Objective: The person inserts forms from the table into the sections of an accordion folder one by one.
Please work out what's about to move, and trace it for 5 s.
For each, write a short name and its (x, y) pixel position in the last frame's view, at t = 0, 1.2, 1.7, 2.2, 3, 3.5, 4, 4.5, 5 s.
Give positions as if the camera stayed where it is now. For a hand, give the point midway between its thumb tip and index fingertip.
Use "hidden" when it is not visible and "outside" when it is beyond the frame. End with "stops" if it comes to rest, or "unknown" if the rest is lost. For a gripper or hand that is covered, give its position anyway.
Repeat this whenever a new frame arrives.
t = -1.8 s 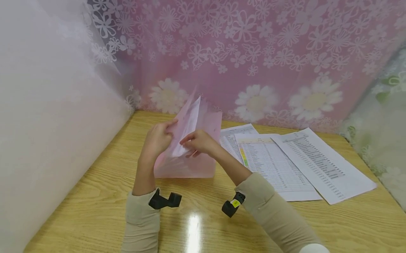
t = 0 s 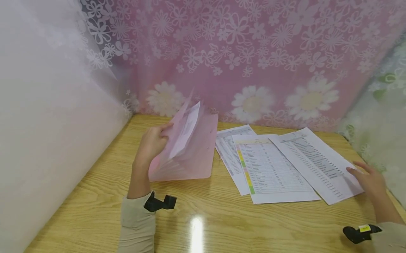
white form with dark text columns: (317, 163) (312, 170) (312, 170) (326, 160) (297, 155) (273, 148) (254, 141) (241, 136) (230, 130)
right hand: (355, 163) (340, 170) (338, 168) (356, 161) (328, 158) (304, 149) (288, 141) (271, 134) (262, 125)

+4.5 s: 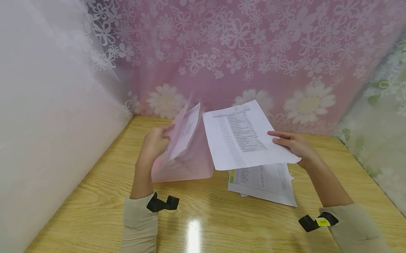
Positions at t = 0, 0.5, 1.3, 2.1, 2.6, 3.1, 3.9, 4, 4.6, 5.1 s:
white form with dark text columns: (245, 136) (234, 131) (225, 126) (212, 128) (204, 130) (199, 132) (194, 133) stops
right hand: (272, 136) (263, 127) (253, 122) (239, 123) (224, 126) (214, 131) (207, 132) (205, 133) (202, 136) (215, 131)

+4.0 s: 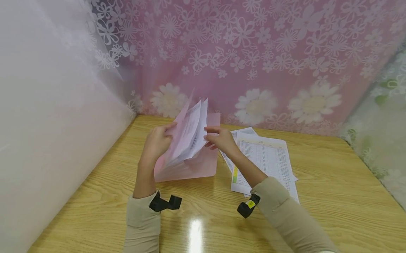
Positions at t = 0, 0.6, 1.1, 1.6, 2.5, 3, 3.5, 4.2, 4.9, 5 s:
form with yellow-green stripe: (264, 165) (264, 165) (264, 165) (264, 165) (264, 165) (271, 165) (274, 166) (276, 168) stops
right hand: (208, 132) (205, 136) (219, 131) (255, 138) (297, 164) (291, 168) (293, 168) (296, 170) stops

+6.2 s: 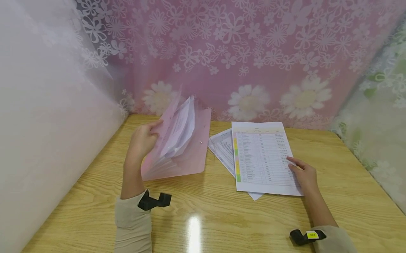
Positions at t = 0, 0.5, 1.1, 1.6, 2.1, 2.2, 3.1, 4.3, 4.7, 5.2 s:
form with yellow-green stripe: (263, 157) (260, 157) (258, 145) (253, 130) (242, 128) (244, 130) (240, 159) (254, 148) (258, 132) (242, 125)
right hand: (293, 160) (290, 159) (287, 147) (284, 136) (274, 130) (274, 130) (267, 165) (277, 157) (280, 144) (266, 137)

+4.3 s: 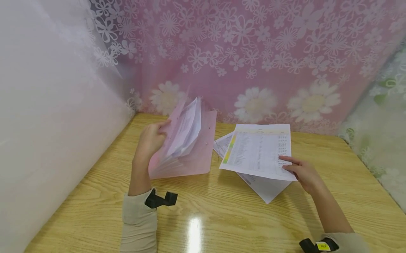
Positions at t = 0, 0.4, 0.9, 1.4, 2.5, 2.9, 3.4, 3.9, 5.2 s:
form with yellow-green stripe: (260, 150) (265, 135) (249, 127) (236, 128) (216, 131) (207, 133) (203, 137) (202, 138) (197, 139)
right hand: (283, 160) (287, 148) (273, 140) (260, 138) (239, 135) (231, 135) (221, 135) (218, 134) (207, 137)

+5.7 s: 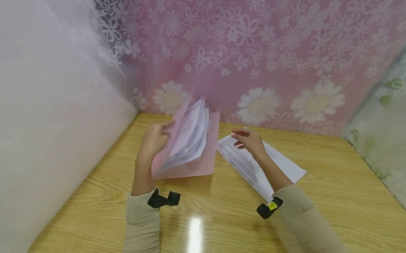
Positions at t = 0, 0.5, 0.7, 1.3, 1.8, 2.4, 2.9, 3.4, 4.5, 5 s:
white form with gray header: (260, 164) (260, 164) (260, 164) (261, 158) (269, 156) (266, 155) (266, 153) (270, 147) (259, 136) (252, 136)
right hand: (237, 133) (273, 146) (285, 152) (290, 163) (296, 170) (292, 164) (289, 163) (291, 158) (280, 148) (273, 148)

